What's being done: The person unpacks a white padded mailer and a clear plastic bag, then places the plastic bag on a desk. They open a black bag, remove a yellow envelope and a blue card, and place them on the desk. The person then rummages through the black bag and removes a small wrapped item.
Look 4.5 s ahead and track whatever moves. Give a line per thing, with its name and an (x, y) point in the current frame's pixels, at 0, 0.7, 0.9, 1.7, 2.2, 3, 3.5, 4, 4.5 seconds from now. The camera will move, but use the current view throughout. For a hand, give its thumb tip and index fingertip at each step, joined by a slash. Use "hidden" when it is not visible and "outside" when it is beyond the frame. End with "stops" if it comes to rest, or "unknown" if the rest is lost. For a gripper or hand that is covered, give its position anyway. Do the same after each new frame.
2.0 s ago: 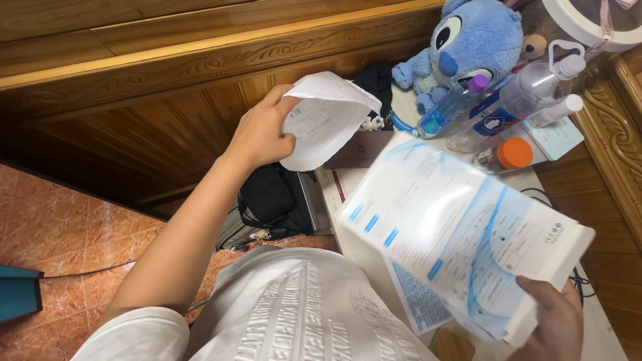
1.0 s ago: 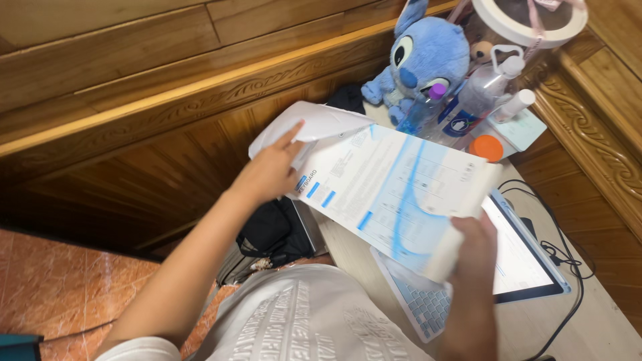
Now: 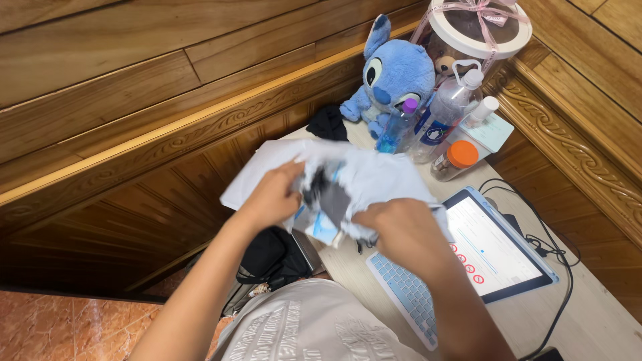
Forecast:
white padded mailer: (263, 175) (212, 217) (212, 254) (210, 283) (249, 275) outside outside outside hidden
white and blue keyboard box: (323, 223) (292, 294) (289, 302) (312, 276) (282, 278) outside outside hidden hidden
crumpled grey plastic wrapper: (371, 189) (307, 231) (284, 243) (260, 328) (269, 257) outside outside hidden hidden
left hand: (295, 195)/(308, 166) (265, 263)/(290, 233) (248, 267)/(263, 230) (259, 302)/(298, 274) (238, 282)/(261, 235) outside outside outside unknown
right hand: (382, 231)/(355, 221) (277, 279)/(283, 275) (278, 283)/(274, 277) (266, 319)/(273, 320) (281, 295)/(266, 287) outside outside outside outside

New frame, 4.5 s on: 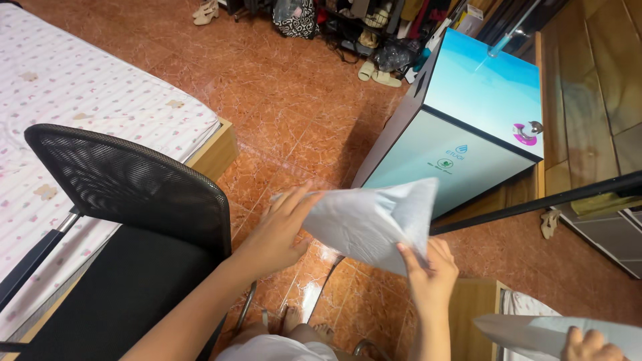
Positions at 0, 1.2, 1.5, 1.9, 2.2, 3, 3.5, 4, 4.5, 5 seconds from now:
white padded mailer: (369, 225) (324, 137) (300, 146) (314, 94) (308, 79) outside outside outside outside outside
left hand: (305, 238)/(319, 195) (295, 140)/(291, 136) (290, 147)/(288, 142) (295, 74)/(284, 59) (248, 59)/(236, 52) outside outside outside outside outside
right hand: (400, 246)/(410, 239) (350, 151)/(365, 115) (326, 160)/(327, 151) (333, 113)/(337, 102) (330, 83)/(331, 78) outside outside outside outside outside

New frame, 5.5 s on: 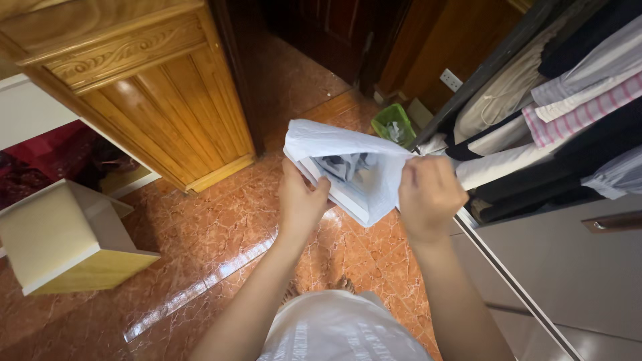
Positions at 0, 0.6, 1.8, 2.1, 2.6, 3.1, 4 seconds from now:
white padded mailer: (346, 168) (361, 184) (382, 151) (366, 144) (383, 146) (449, 209) (365, 143)
white and blue keyboard box: (341, 197) (334, 208) (347, 196) (342, 197) (367, 214) (365, 180) (361, 127)
crumpled grey plastic wrapper: (348, 165) (331, 171) (366, 161) (423, 203) (473, 211) (437, 184) hidden
left hand: (323, 178)/(306, 153) (310, 178)/(298, 140) (320, 153)/(334, 111) (302, 149)/(320, 100) (336, 158)/(350, 102) (367, 202)/(388, 152) (286, 162)/(305, 112)
right hand: (409, 160)/(411, 164) (346, 192)/(346, 188) (399, 199)/(399, 196) (476, 269)/(496, 278) (531, 306)/(530, 300) (400, 209)/(395, 197) (368, 150)/(377, 122)

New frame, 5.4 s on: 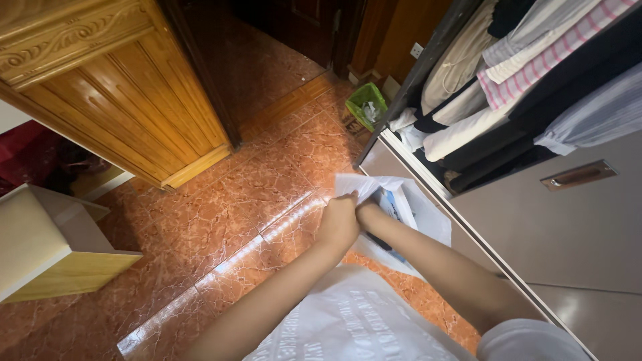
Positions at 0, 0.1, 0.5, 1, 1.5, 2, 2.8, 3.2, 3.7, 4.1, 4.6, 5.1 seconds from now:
white padded mailer: (396, 223) (395, 225) (363, 204) (324, 190) (346, 223) (359, 230) (441, 314) (401, 236) (381, 172) (406, 155) (419, 163) (419, 163)
white and blue keyboard box: (399, 209) (398, 206) (358, 194) (319, 184) (348, 216) hidden hidden hidden hidden hidden hidden hidden
clear plastic bag: hidden hidden (415, 206) (418, 153) (367, 147) (343, 225) (420, 279) (312, 219) (308, 212) (321, 212) (344, 237) (413, 226)
left hand: (351, 208)/(355, 196) (348, 211)/(355, 203) (319, 193)/(324, 167) (284, 187)/(297, 160) (312, 175)/(319, 184) (340, 221)/(347, 218) (393, 312)/(427, 300) (310, 200)/(319, 193) (339, 204)/(340, 193) (348, 196)/(352, 184) (368, 220)/(365, 191) (420, 208)/(422, 210)
right hand: (352, 224)/(349, 210) (353, 228)/(349, 213) (421, 169)/(413, 147) (473, 156)/(480, 149) (395, 175)/(401, 161) (355, 239)/(346, 225) (428, 360)/(455, 352) (411, 279)/(416, 254) (386, 195)/(381, 186) (413, 162)/(408, 154) (425, 188)/(439, 150) (435, 264)/(457, 269)

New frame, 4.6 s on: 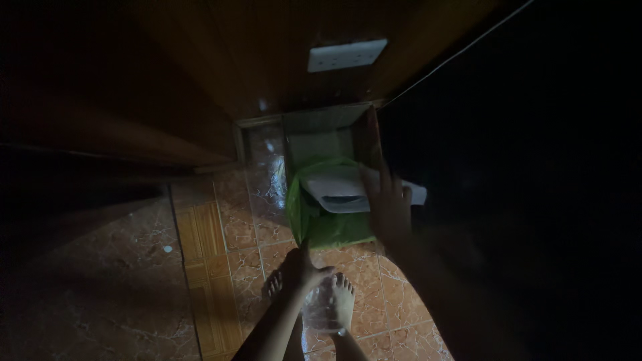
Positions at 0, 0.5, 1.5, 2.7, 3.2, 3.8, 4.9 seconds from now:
clear plastic bag: (323, 306) (400, 277) outside outside outside outside outside
left hand: (333, 269)/(307, 235) (395, 255)/(395, 251) outside outside outside outside outside
right hand: (371, 210)/(364, 166) (451, 315)/(458, 287) outside outside outside outside outside

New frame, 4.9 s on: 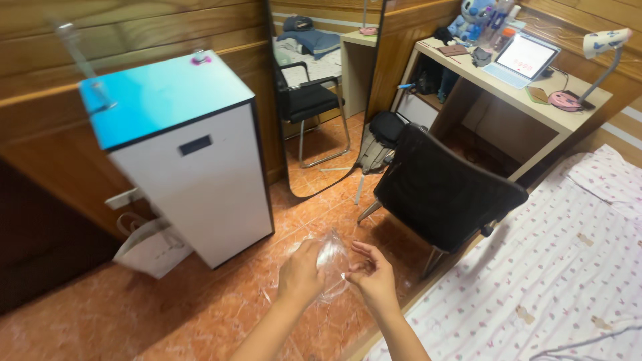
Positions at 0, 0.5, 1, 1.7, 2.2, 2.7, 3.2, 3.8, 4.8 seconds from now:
clear plastic bag: (331, 266) (345, 146) (367, 87) (422, 56) (412, 39) (412, 39) (422, 42) (439, 18) (430, 5)
small coiled black cable: hidden hidden hidden (473, 43) (473, 43) (473, 43) (463, 30) hidden hidden
left hand: (320, 268)/(322, 246) (333, 139)/(338, 124) (367, 80)/(370, 73) (410, 49)/(416, 44) (405, 37)/(412, 34) (415, 37)/(420, 39) (429, 42)/(430, 41) (430, 18)/(433, 11) (423, 4)/(423, 5)
right hand: (347, 277)/(353, 246) (360, 149)/(369, 139) (392, 115)/(394, 109) (418, 69)/(426, 67) (420, 61)/(419, 61) (462, 67)/(465, 66) (466, 36)/(466, 38) (451, 10)/(450, 7) (449, 0)/(439, 2)

